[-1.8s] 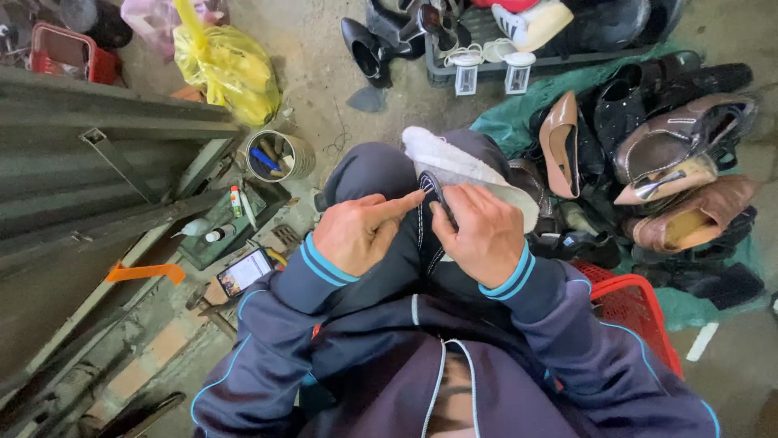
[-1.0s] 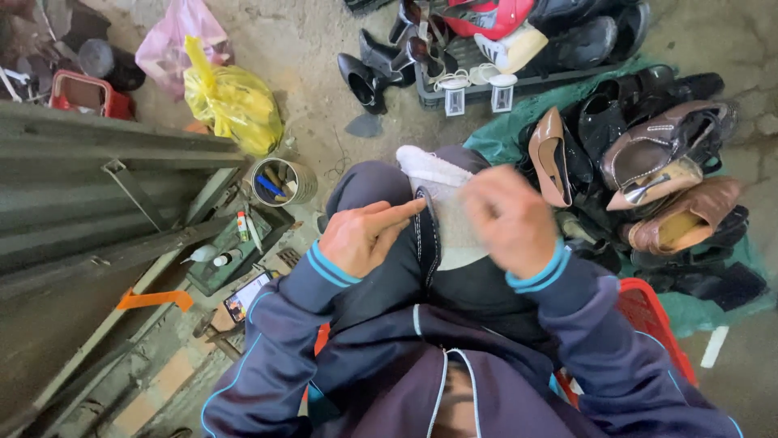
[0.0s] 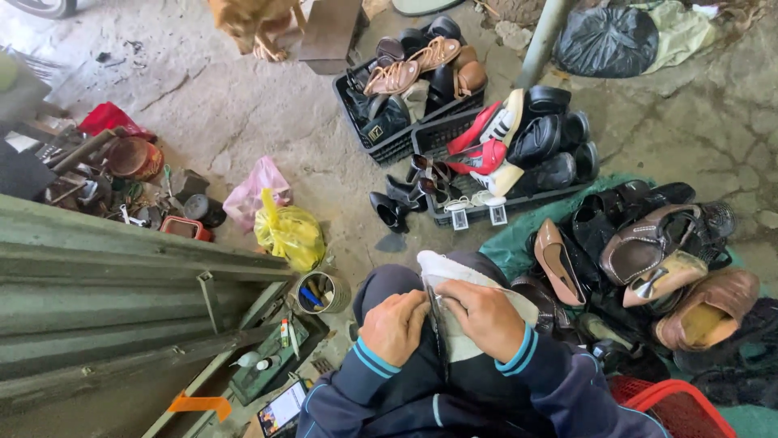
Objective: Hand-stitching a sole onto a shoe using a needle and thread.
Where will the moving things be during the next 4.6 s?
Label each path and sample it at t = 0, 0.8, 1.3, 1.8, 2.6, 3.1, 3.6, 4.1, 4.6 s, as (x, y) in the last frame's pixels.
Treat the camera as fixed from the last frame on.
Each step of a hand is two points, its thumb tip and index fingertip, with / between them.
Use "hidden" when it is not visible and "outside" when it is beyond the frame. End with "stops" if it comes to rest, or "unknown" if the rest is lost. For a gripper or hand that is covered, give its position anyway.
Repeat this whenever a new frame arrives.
black sole with white stitching: (436, 326) (435, 322) (433, 320) (428, 312) (435, 305) stops
stitching awl needle: hidden hidden (377, 310) (400, 302) (417, 299) (413, 295) (409, 290) (426, 296) (412, 301)
white thread: hidden hidden (398, 299) (411, 293) (427, 294) (425, 290) (423, 286) (433, 288) (424, 291)
left hand: (425, 306)/(425, 303) (422, 291)/(419, 295) (408, 305)/(371, 325) (409, 305)/(392, 325) (419, 300)/(419, 294) (430, 304)/(420, 321) (410, 290)/(408, 281) (426, 290)/(426, 287) (422, 302)/(419, 310)
right hand: (445, 301)/(437, 291) (454, 291)/(428, 280) (432, 291)/(421, 286) (487, 279)/(477, 262) (442, 299)/(437, 275) (436, 300)/(439, 292) (438, 297)/(440, 291) (438, 296)/(443, 295) (435, 298)/(449, 303)

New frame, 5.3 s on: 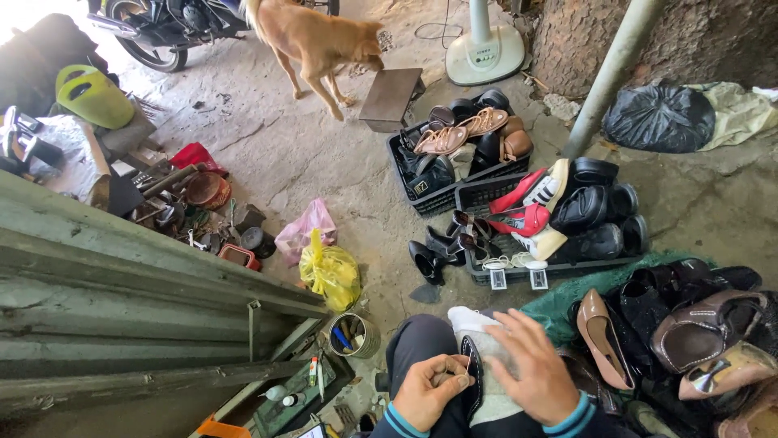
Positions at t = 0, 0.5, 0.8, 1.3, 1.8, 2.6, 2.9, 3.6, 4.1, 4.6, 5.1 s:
black sole with white stitching: (472, 380) (473, 380) (477, 379) (479, 378) (497, 386) (503, 388) (501, 385) (502, 383) (492, 377) (469, 369) (467, 370)
stitching awl needle: (452, 372) (454, 376) (460, 377) (459, 379) (421, 361) (495, 358) (500, 354) (500, 354) (490, 348) (461, 341) (461, 343)
white thread: (462, 369) (468, 368) (477, 365) (486, 357) (495, 348) (495, 348) (495, 348) (495, 348) (495, 348) (495, 348) hidden
left hand: (468, 377)/(464, 380) (469, 383)/(468, 384) (470, 381)/(472, 384) (474, 381)/(478, 380) (420, 371)/(430, 359) (482, 378)/(495, 363) (486, 372)/(498, 358) (484, 373)/(499, 360) (471, 366)/(490, 353) (432, 354)/(459, 345) (452, 356)/(467, 337)
right hand: (487, 359)/(485, 325) (502, 349)/(489, 363) (481, 373)/(500, 374) (487, 374)/(503, 382) (521, 352)/(527, 361) (517, 366)/(528, 376) (516, 362)/(524, 372) (518, 361)/(524, 372) (500, 355)/(514, 369) (468, 350)/(479, 354) (471, 354)/(485, 358)

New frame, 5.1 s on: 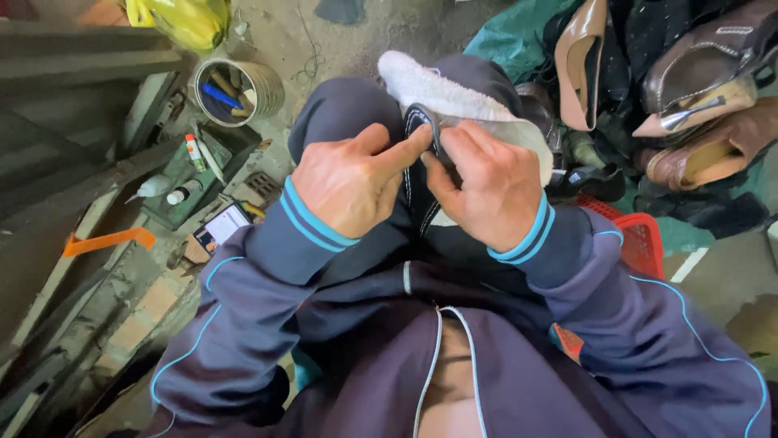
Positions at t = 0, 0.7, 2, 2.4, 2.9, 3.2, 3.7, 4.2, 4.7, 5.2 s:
black sole with white stitching: (421, 170) (421, 199) (427, 192) (420, 187) (407, 170) (402, 116) (401, 132) (427, 192) (432, 194) (448, 182)
stitching awl needle: (417, 144) (416, 145) (326, 176) (363, 167) (393, 167) (413, 167) (345, 145) (411, 178) (423, 184) (440, 199)
white thread: hidden hidden (382, 161) (406, 147) hidden hidden hidden (467, 149) (472, 182) (464, 184)
left hand: (400, 160)/(425, 127) (404, 158)/(408, 149) (369, 172)/(310, 201) (384, 171)/(349, 197) (386, 163)/(384, 147) (416, 182)/(402, 198) (367, 133)/(365, 129) (411, 186)/(418, 187) (423, 199)/(428, 194) (446, 195)/(450, 196)
right hand: (430, 154)/(453, 160) (458, 147)/(460, 131) (459, 152)/(429, 135) (526, 125)/(500, 79) (411, 165)/(421, 121) (417, 153)/(421, 138) (415, 164)/(418, 153) (511, 122)/(509, 125) (573, 181)/(544, 218) (459, 193)/(466, 170)

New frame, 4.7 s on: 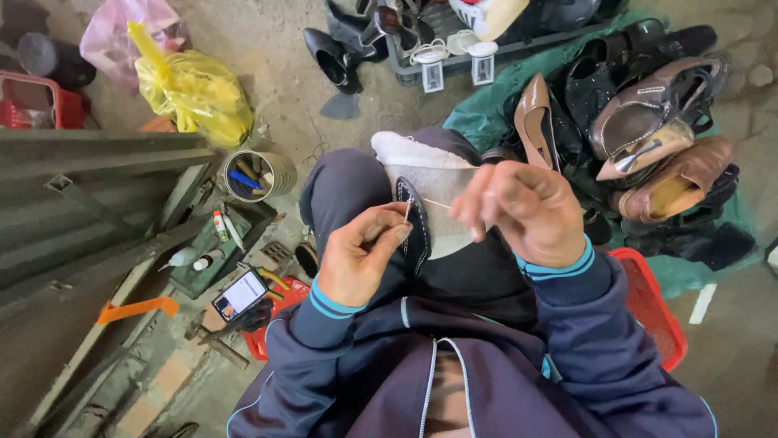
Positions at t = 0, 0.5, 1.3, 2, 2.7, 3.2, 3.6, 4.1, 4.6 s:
black sole with white stitching: (415, 227) (427, 217) (440, 227) (444, 227) (410, 229) (406, 229) (408, 234) (403, 234) (400, 238)
stitching awl needle: (404, 215) (417, 225) (394, 216) (441, 191) (394, 192) (390, 186) (381, 190) (372, 194) (370, 193)
white thread: (435, 203) (436, 213) (437, 189) (437, 189) (437, 189) hidden hidden hidden (400, 213)
left hand: (405, 227)/(408, 223) (421, 221)/(424, 222) (379, 241)/(388, 216) (415, 223)/(438, 198) (363, 227)/(390, 199) (351, 212)/(391, 189) (368, 206)/(398, 187) (355, 211)/(363, 203) (365, 203)/(367, 195)
right hand: (497, 187)/(488, 220) (435, 223)/(438, 204) (467, 194)/(481, 216) (462, 192)/(478, 206) (407, 204)/(422, 206) (402, 209)/(410, 208) (398, 214)/(409, 198) (465, 180)/(462, 163) (425, 212)/(419, 220)

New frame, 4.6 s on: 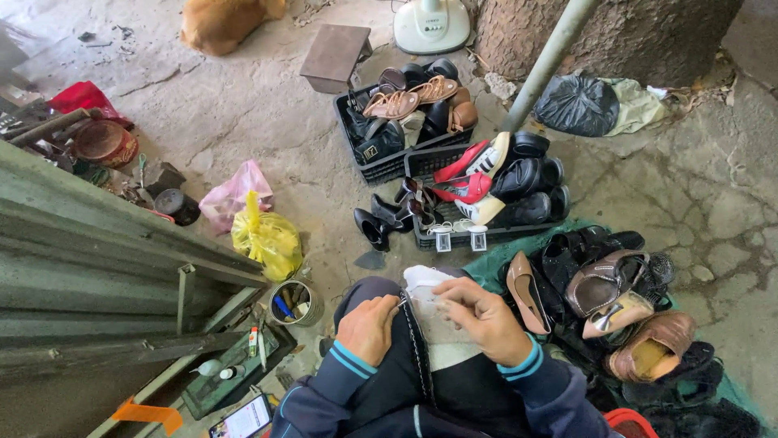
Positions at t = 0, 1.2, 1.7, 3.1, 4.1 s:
black sole with white stitching: (418, 347) (429, 340) (428, 347) (423, 338) (436, 343)
stitching awl needle: (400, 303) (418, 298) hidden (412, 336) (435, 313)
left hand: (396, 309)/(397, 306) (417, 302)/(415, 303) (419, 309)/(395, 322) (409, 329)/(402, 333) (423, 308)/(423, 309)
right hand: (443, 304)/(438, 312) (441, 309)/(429, 291) (431, 318)/(415, 297) (419, 307)/(426, 305) (444, 312)/(451, 323)

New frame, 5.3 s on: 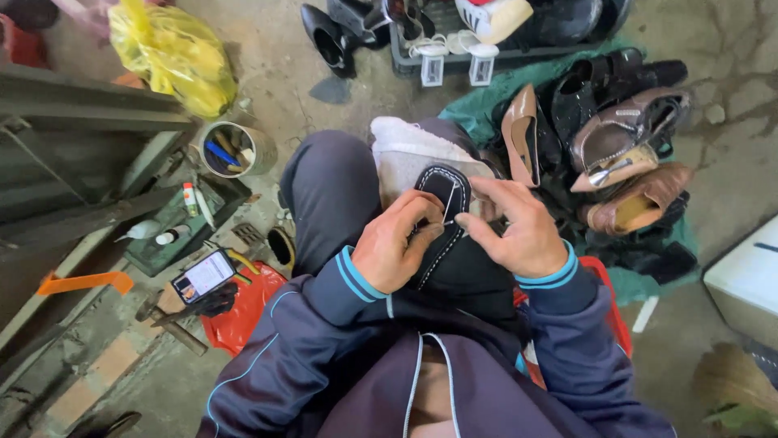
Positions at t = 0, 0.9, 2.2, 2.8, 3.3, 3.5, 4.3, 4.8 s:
black sole with white stitching: (440, 221) (442, 226) (461, 238) (449, 243) (450, 242) (447, 243) (410, 244) (408, 244)
stitching awl needle: (445, 209) (409, 229) (442, 195) (430, 191) (417, 187) (412, 185) (391, 179) (386, 175)
white thread: (447, 223) (453, 205) (447, 189) (447, 189) (440, 180) (437, 176) (426, 161) (417, 188)
left hand: (439, 225)/(437, 226) (428, 224)/(427, 225) (413, 227)/(435, 204) (392, 222)/(426, 193) (404, 205)/(442, 185) (407, 201)/(443, 181) (376, 187)/(380, 187) (369, 185)/(381, 181)
right hand: (461, 217)/(470, 185) (464, 210)/(476, 221) (469, 196)/(465, 194) (448, 207)/(449, 192) (453, 203)/(453, 188) (450, 205)/(451, 190) (465, 164)/(461, 155) (458, 194)/(445, 197)

